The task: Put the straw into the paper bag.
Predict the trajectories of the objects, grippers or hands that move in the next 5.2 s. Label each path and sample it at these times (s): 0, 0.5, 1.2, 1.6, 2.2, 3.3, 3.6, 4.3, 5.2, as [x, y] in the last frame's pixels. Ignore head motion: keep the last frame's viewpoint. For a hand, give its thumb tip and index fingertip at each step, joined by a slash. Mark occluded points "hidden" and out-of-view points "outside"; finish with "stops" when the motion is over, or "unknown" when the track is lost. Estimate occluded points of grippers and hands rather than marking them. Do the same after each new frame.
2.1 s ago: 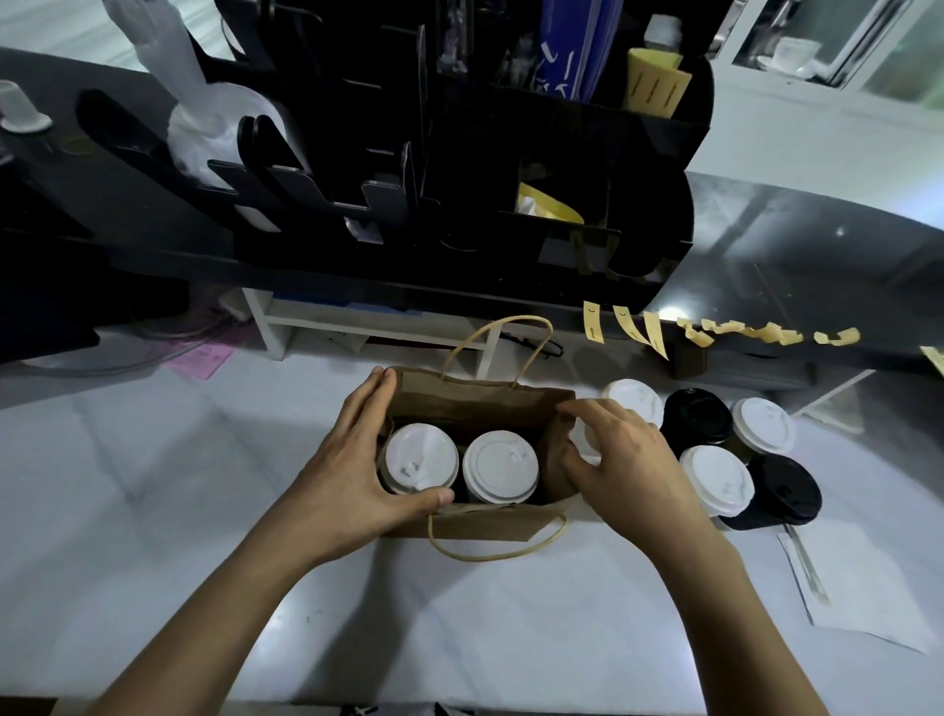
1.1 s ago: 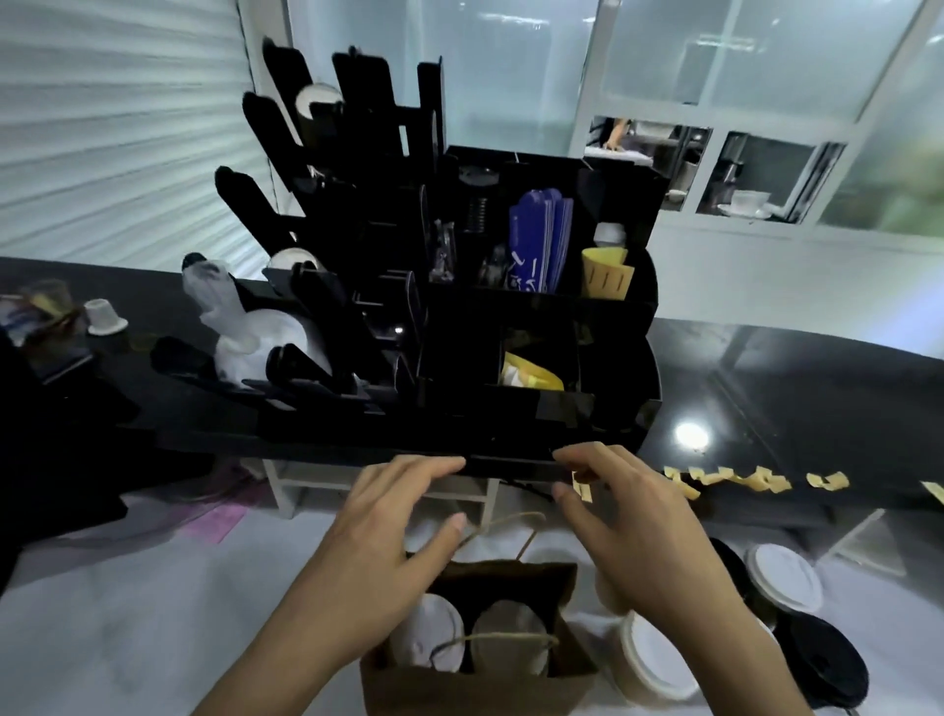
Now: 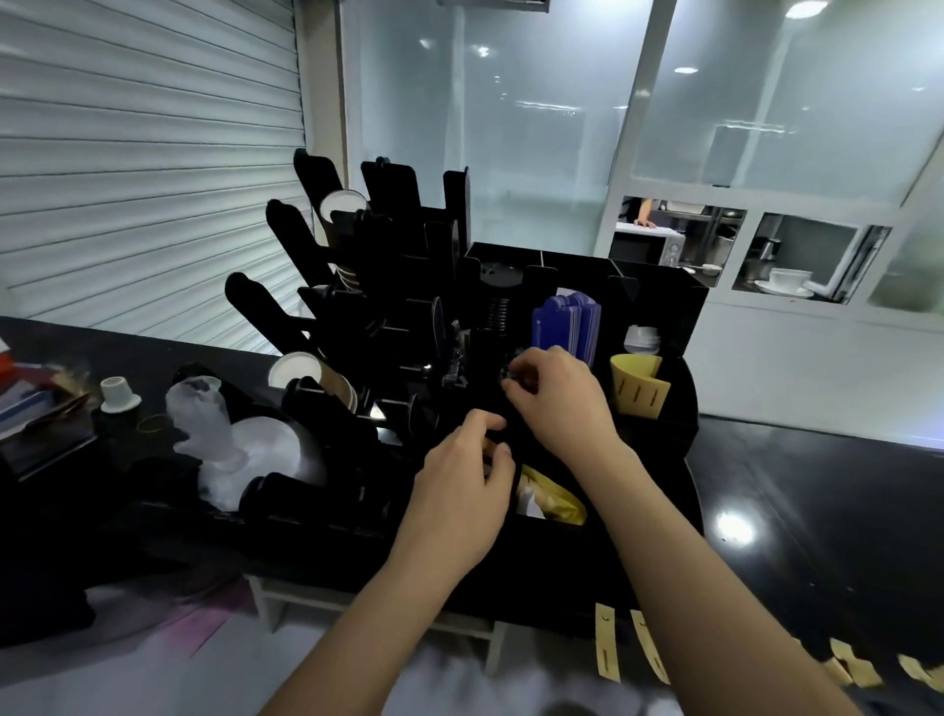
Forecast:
dark wrapped straws: hidden hidden [540, 312] [539, 377] [562, 562] outside outside hidden hidden
left hand: [505, 440]/[507, 415] [493, 446]/[494, 421] [508, 444]/[514, 418] [503, 444]/[496, 377] [512, 629]/[537, 628] outside outside outside/[371, 713] outside
right hand: [505, 378]/[511, 360] [506, 361]/[504, 354] [579, 292]/[564, 276] [594, 343]/[577, 325] [594, 525]/[585, 496] outside outside outside outside

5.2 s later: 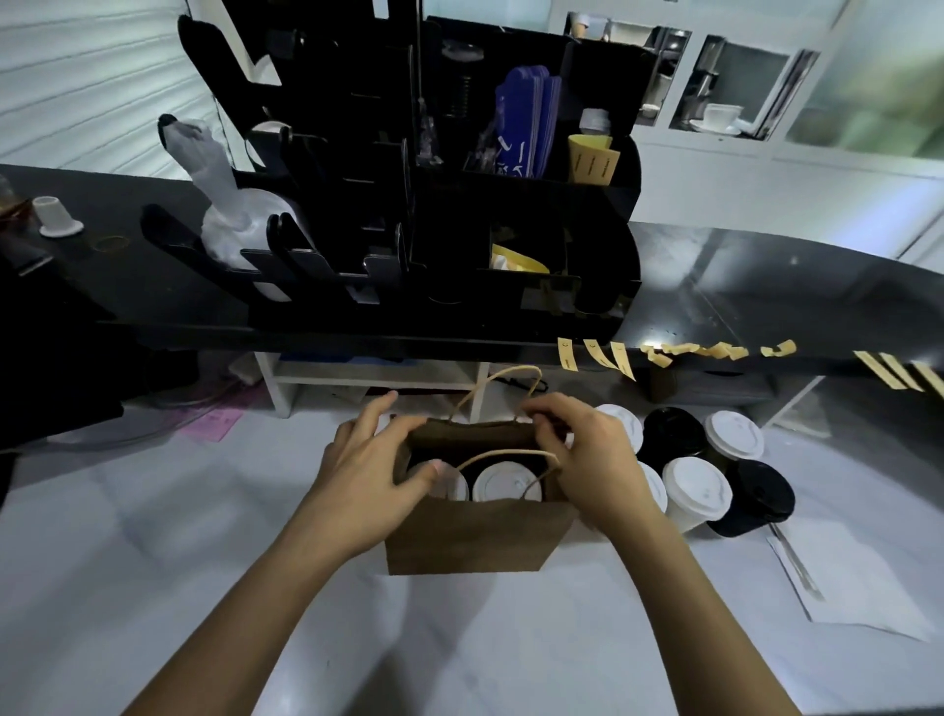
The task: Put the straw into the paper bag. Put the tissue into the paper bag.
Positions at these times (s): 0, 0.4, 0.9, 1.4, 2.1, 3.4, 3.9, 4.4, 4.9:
white tissues: [853, 576] [853, 576] [853, 576] [853, 576] [853, 576] [832, 557] [863, 534] [820, 558] [861, 530]
left hand: [440, 459]/[430, 408] [476, 437]/[481, 384] [565, 432]/[572, 386] [704, 420]/[706, 397] [874, 502]/[878, 481] [874, 540]/[877, 528] [868, 535]/[872, 526] [864, 538]/[866, 527] [872, 545]/[872, 537]
right hand: [545, 419]/[528, 407] [581, 430]/[569, 417] [663, 440]/[648, 428] [774, 454]/[756, 446] [927, 505]/[910, 498] [855, 572]/[849, 574] [918, 589]/[885, 559] [843, 595]/[831, 582] [878, 563]/[871, 560]

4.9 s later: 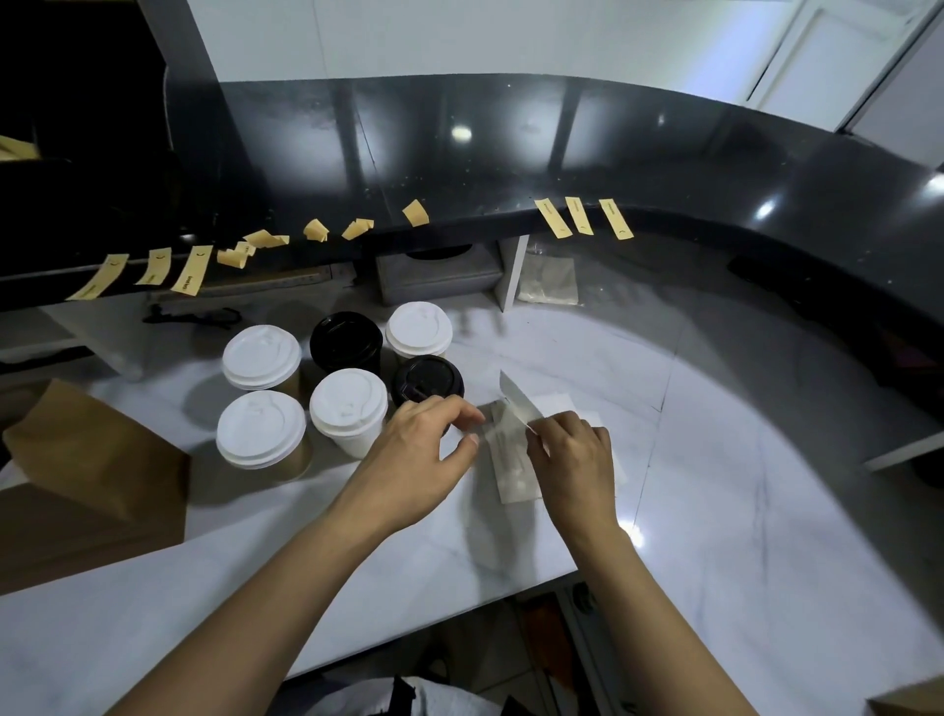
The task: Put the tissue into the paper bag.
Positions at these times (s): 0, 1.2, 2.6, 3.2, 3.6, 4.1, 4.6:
brown paper bag: [86, 487] [86, 487] [72, 494] [112, 486] [125, 487] stops
white tissues: [525, 406] [306, 464] outside outside outside outside outside
left hand: [473, 433]/[483, 421] [267, 439]/[276, 448] outside outside outside outside outside
right hand: [544, 436]/[538, 435] [322, 418]/[332, 419] outside/[4, 371] outside outside outside outside

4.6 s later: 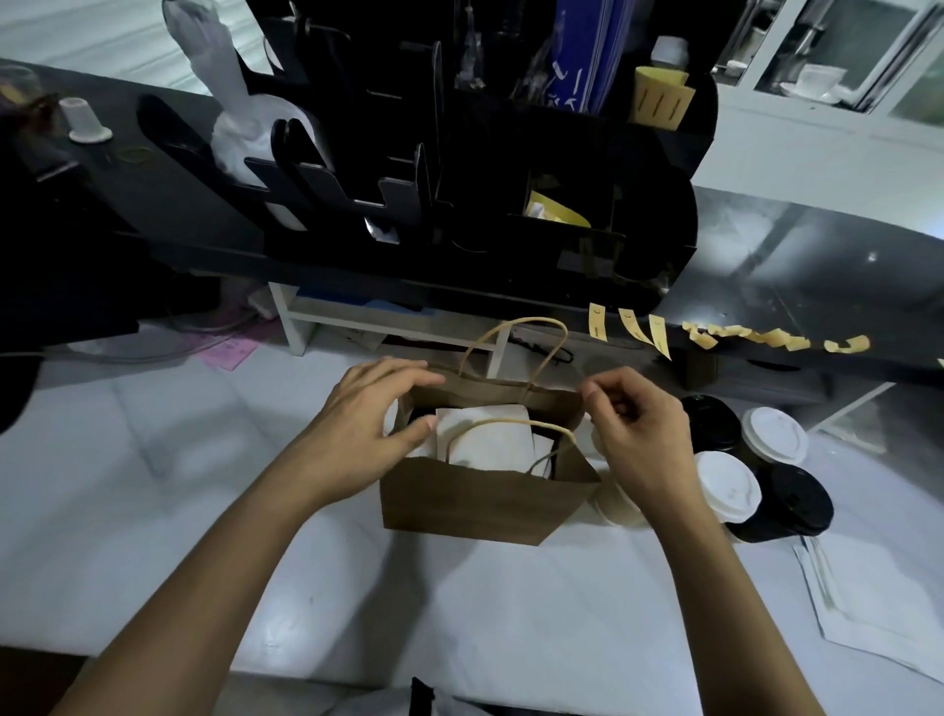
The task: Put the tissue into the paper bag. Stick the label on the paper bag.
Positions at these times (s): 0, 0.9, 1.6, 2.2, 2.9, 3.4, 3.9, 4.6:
yellow label sticker: [597, 322] [597, 322] [597, 322] [597, 322] [597, 322] [611, 308] [611, 339] [599, 417]
left hand: [432, 415]/[441, 371] [412, 460]/[430, 420] [425, 430]/[428, 396] [430, 428]/[436, 419] [430, 431]/[439, 423] [430, 433]/[439, 424] [427, 427]/[441, 419] [424, 430]/[429, 426]
right hand: [589, 389]/[582, 393] [581, 428]/[557, 443] [566, 452]/[574, 446] [567, 437]/[571, 428] [605, 326]/[578, 350] [602, 323]/[594, 328] [616, 356]/[599, 360] [603, 440]/[592, 449]

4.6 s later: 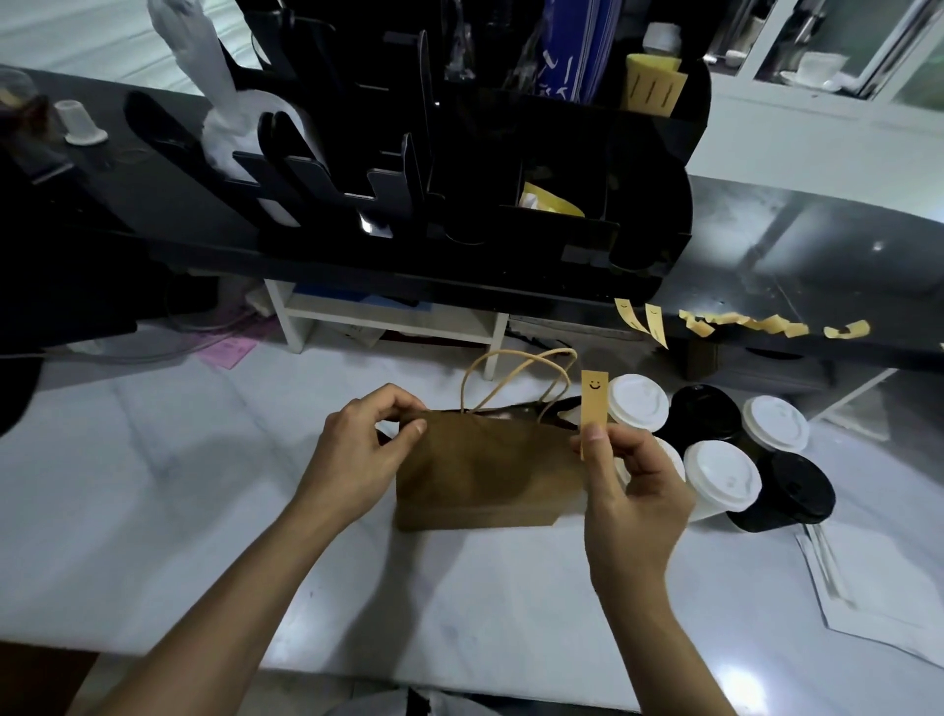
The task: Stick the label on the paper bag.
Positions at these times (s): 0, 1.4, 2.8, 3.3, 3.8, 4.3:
brown paper bag: [487, 469] [492, 464] [494, 463] [491, 464] [474, 461] [457, 452]
yellow label sticker: [593, 404] [435, 416] [433, 435] [435, 440] [421, 428] [396, 414]
left hand: [419, 421]/[424, 418] [415, 422]/[422, 409] [417, 421]/[438, 409] [432, 426]/[437, 421] [417, 413]/[417, 416] [385, 399]/[399, 397]
right hand: [597, 428]/[586, 437] [436, 421]/[426, 430] [432, 413]/[428, 442] [438, 432]/[449, 474] [465, 431]/[478, 461] [538, 425]/[562, 409]

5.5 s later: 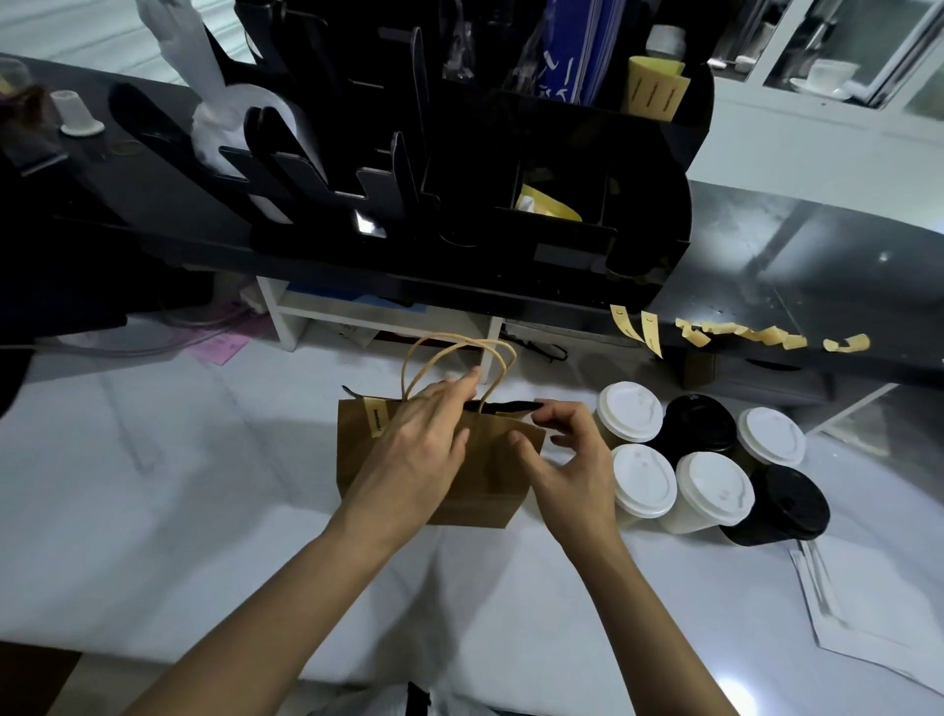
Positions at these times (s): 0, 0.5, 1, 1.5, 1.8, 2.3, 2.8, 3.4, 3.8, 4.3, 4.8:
yellow label sticker: [624, 322] [624, 322] [624, 322] [624, 322] [621, 322] [622, 323] [627, 326] [625, 312] [584, 331] [563, 383] [527, 421]
left hand: [466, 430]/[477, 366] [493, 421]/[490, 405] [497, 417]/[491, 405] [497, 419]/[491, 405] [497, 417]/[490, 404] [496, 417]/[490, 403] [496, 419]/[490, 405] [498, 416]/[492, 401] [498, 418]/[494, 406] [506, 416]/[501, 406] [505, 414]/[500, 402]
right hand: [515, 437]/[538, 420] [527, 435]/[534, 421] [584, 360]/[569, 374] [607, 323]/[602, 328] [604, 323]/[604, 323] [610, 315]/[610, 314] [610, 319]/[613, 321] [606, 317]/[601, 316] [579, 346]/[570, 347] [565, 393]/[562, 394] [532, 428]/[531, 430]

